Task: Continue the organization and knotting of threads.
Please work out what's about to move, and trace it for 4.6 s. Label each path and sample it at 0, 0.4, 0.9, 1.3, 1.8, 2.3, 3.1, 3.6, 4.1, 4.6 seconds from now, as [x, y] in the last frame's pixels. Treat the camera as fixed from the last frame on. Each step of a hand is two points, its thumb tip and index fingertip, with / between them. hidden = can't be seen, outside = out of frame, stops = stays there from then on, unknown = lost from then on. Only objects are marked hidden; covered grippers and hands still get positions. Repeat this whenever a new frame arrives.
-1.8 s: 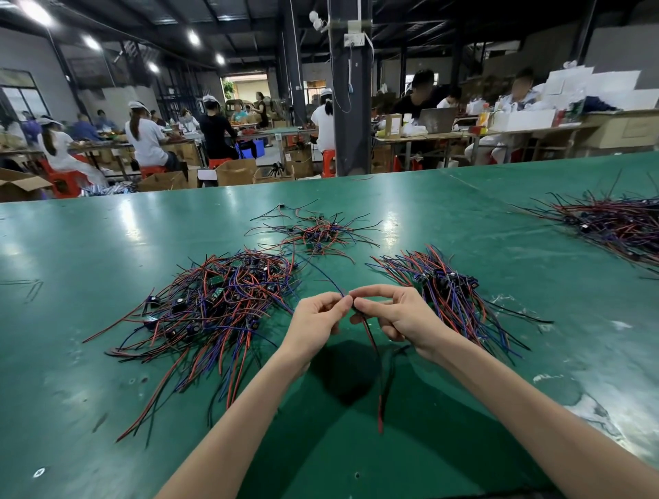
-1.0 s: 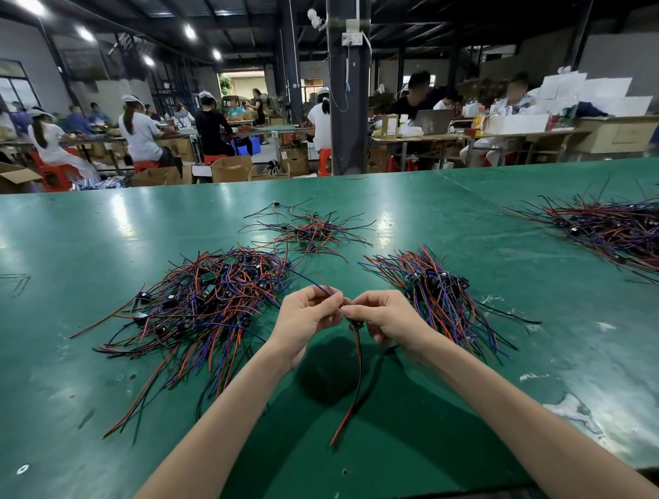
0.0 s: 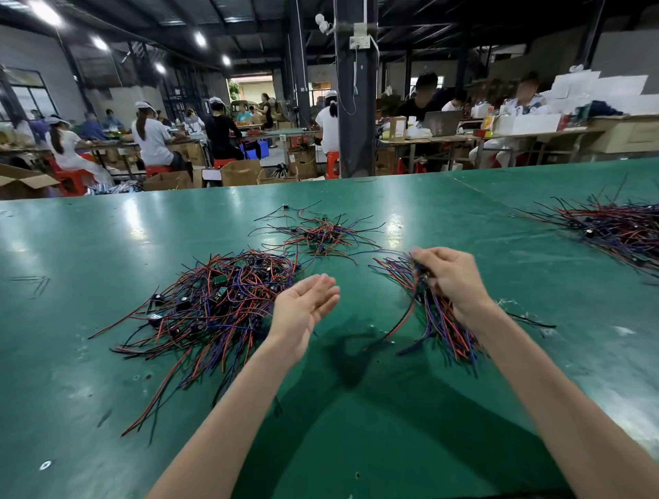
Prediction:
small black module with red, blue and black wires: hidden hidden hidden hidden hidden [243, 247] [306, 252] [330, 292] [348, 293] [367, 300]
left hand: [325, 279]/[329, 277] [375, 318]/[370, 300] [406, 354]/[414, 338] [282, 263]/[290, 255] [244, 264]/[238, 267] [246, 247]/[239, 238] [306, 230]/[308, 242] [332, 272]/[335, 289] [347, 289]/[355, 297] [363, 310]/[378, 318]
right hand: [410, 251]/[409, 263] [439, 260]/[451, 265] [444, 302]/[440, 275] [447, 307]/[433, 273] [436, 301]/[422, 267] [400, 303]/[387, 278] [343, 297]/[341, 296] [345, 303]/[334, 283] [347, 291]/[352, 285] [359, 283]/[364, 289]

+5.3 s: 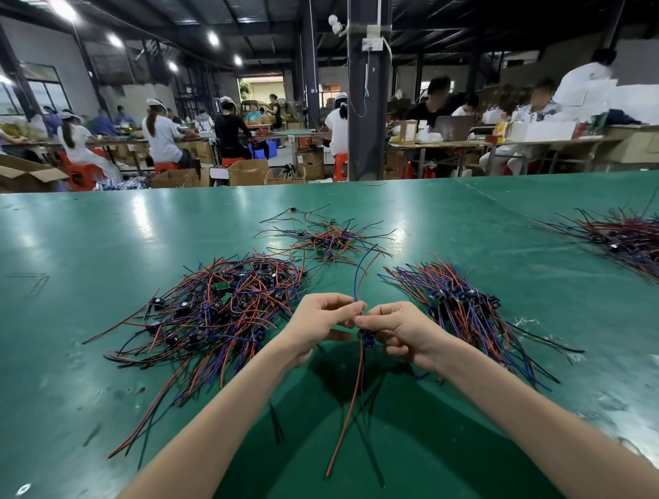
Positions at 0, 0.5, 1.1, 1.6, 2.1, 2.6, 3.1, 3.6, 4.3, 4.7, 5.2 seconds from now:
small black module with red, blue and black wires: [368, 339] [366, 346] [363, 345] [364, 347] [362, 353] [360, 357] [361, 360] stops
left hand: [363, 306]/[365, 309] [363, 314]/[362, 315] [339, 288]/[337, 290] [311, 264]/[309, 272] [308, 268]/[308, 275] [306, 269]/[308, 276] [305, 269]/[313, 277] [316, 269]/[321, 277] [318, 272]/[317, 275] stops
right hand: [352, 323]/[354, 327] [350, 333]/[364, 332] [344, 334]/[365, 335] [344, 334]/[365, 335] [341, 340]/[363, 340] [339, 344]/[361, 343] [339, 347]/[359, 346] [337, 349]/[354, 349] [338, 354]/[356, 355] [341, 347]/[357, 347] [340, 353]/[358, 353]

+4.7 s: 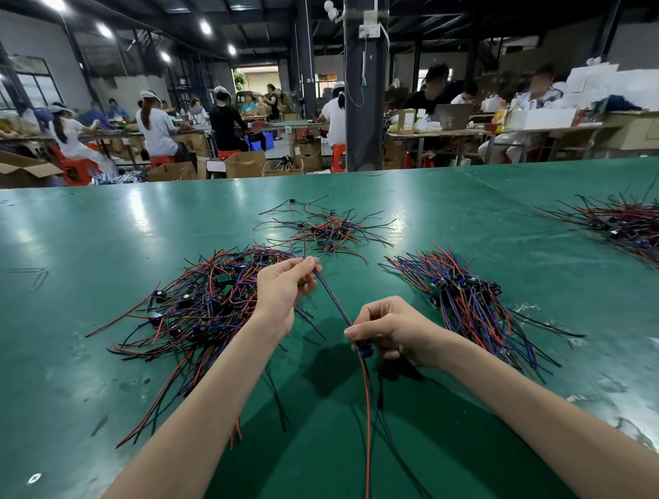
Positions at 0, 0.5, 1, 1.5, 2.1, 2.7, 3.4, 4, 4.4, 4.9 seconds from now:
small black module with red, blue and black wires: [364, 348] [363, 353] [364, 354] [364, 353] [365, 351] [365, 350] [367, 331] [364, 332] [365, 338] [385, 300]
left hand: [314, 260]/[318, 263] [316, 264]/[322, 264] [317, 262]/[318, 266] [315, 264]/[320, 264] [312, 262]/[317, 264] [310, 262]/[315, 269] [350, 279]/[354, 285] [329, 266]/[329, 272] [303, 255]/[305, 259] [375, 306]/[382, 311]
right hand: [345, 336]/[361, 335] [343, 341]/[361, 341] [342, 342]/[359, 342] [343, 341]/[359, 339] [344, 339]/[361, 337] [344, 338]/[362, 337] [351, 314]/[368, 317] [348, 315]/[366, 318] [346, 323]/[365, 325] [373, 281]/[395, 286]

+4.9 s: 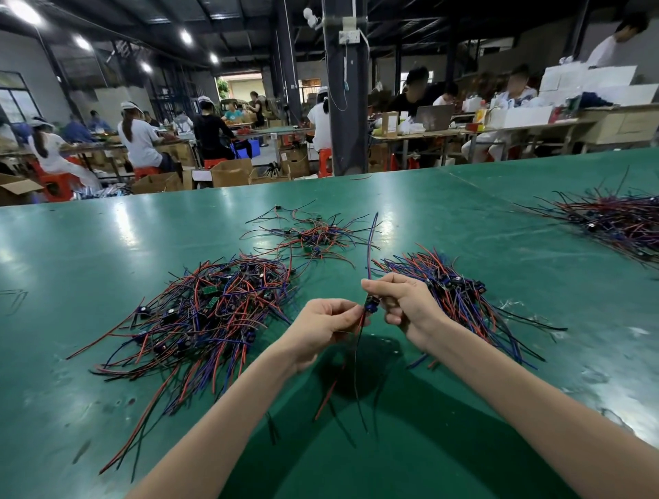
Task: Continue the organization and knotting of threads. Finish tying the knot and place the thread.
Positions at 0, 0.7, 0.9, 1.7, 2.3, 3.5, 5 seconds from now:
small black module with red, blue and black wires: [372, 305] [352, 285] [333, 275] [336, 277] [288, 257] [277, 258] [333, 277]
left hand: [362, 310]/[369, 315] [358, 297]/[362, 304] [342, 285]/[347, 292] [344, 287]/[350, 290] [296, 265]/[301, 266] [287, 267]/[293, 268] [340, 287]/[347, 294]
right hand: [359, 285]/[380, 290] [367, 277]/[363, 290] [347, 301]/[350, 310] [343, 309]/[345, 319] [326, 329]/[328, 335] [322, 323]/[322, 317] [339, 309]/[341, 317]

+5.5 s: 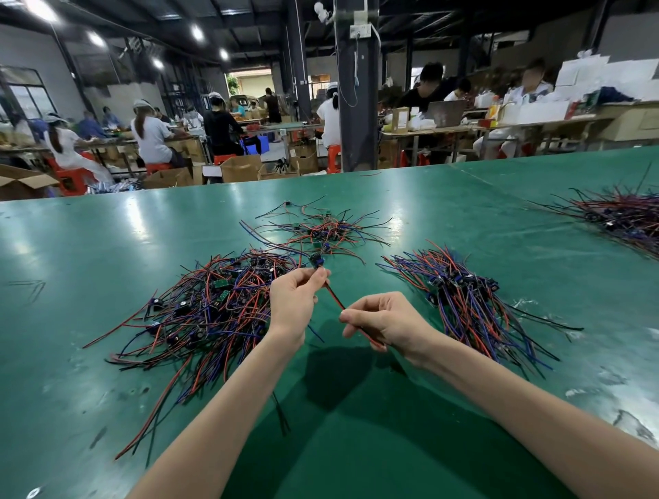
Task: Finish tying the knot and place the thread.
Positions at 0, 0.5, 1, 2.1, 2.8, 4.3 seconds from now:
small black module with red, blue and black wires: [317, 260] [286, 252] [314, 258] [294, 254] [364, 281] hidden
left hand: [324, 270]/[330, 272] [292, 260]/[299, 263] [321, 267]/[327, 272] [303, 263]/[309, 264] [367, 295]/[377, 299] [319, 266]/[320, 262]
right hand: [340, 314]/[343, 322] [333, 330]/[332, 334] [341, 309]/[340, 323] [330, 332]/[332, 343] [359, 287]/[360, 297] [425, 265]/[439, 242]

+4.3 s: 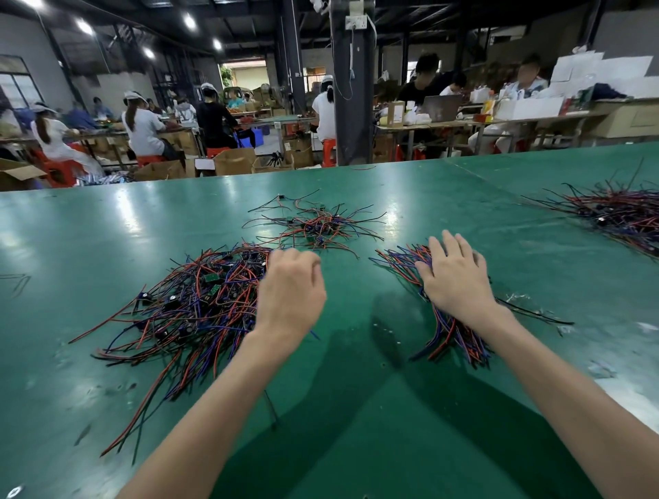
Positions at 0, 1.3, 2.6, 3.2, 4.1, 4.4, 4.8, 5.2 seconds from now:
small black module with red, blue and black wires: hidden [323, 270] [355, 283] [352, 293] [351, 302] [350, 300] [348, 301] [354, 308]
left hand: [312, 260]/[313, 256] [293, 222]/[295, 225] [346, 272]/[353, 271] [345, 274]/[351, 270] [344, 279]/[346, 276] [341, 275]/[338, 277] [342, 270]/[338, 279] [350, 275]/[338, 284]
right hand: [419, 259]/[433, 236] [336, 294]/[334, 274] [348, 291]/[349, 296] [346, 296]/[345, 306] [343, 307]/[345, 312] [342, 302]/[342, 308] [340, 301]/[341, 309] [342, 292]/[339, 306]

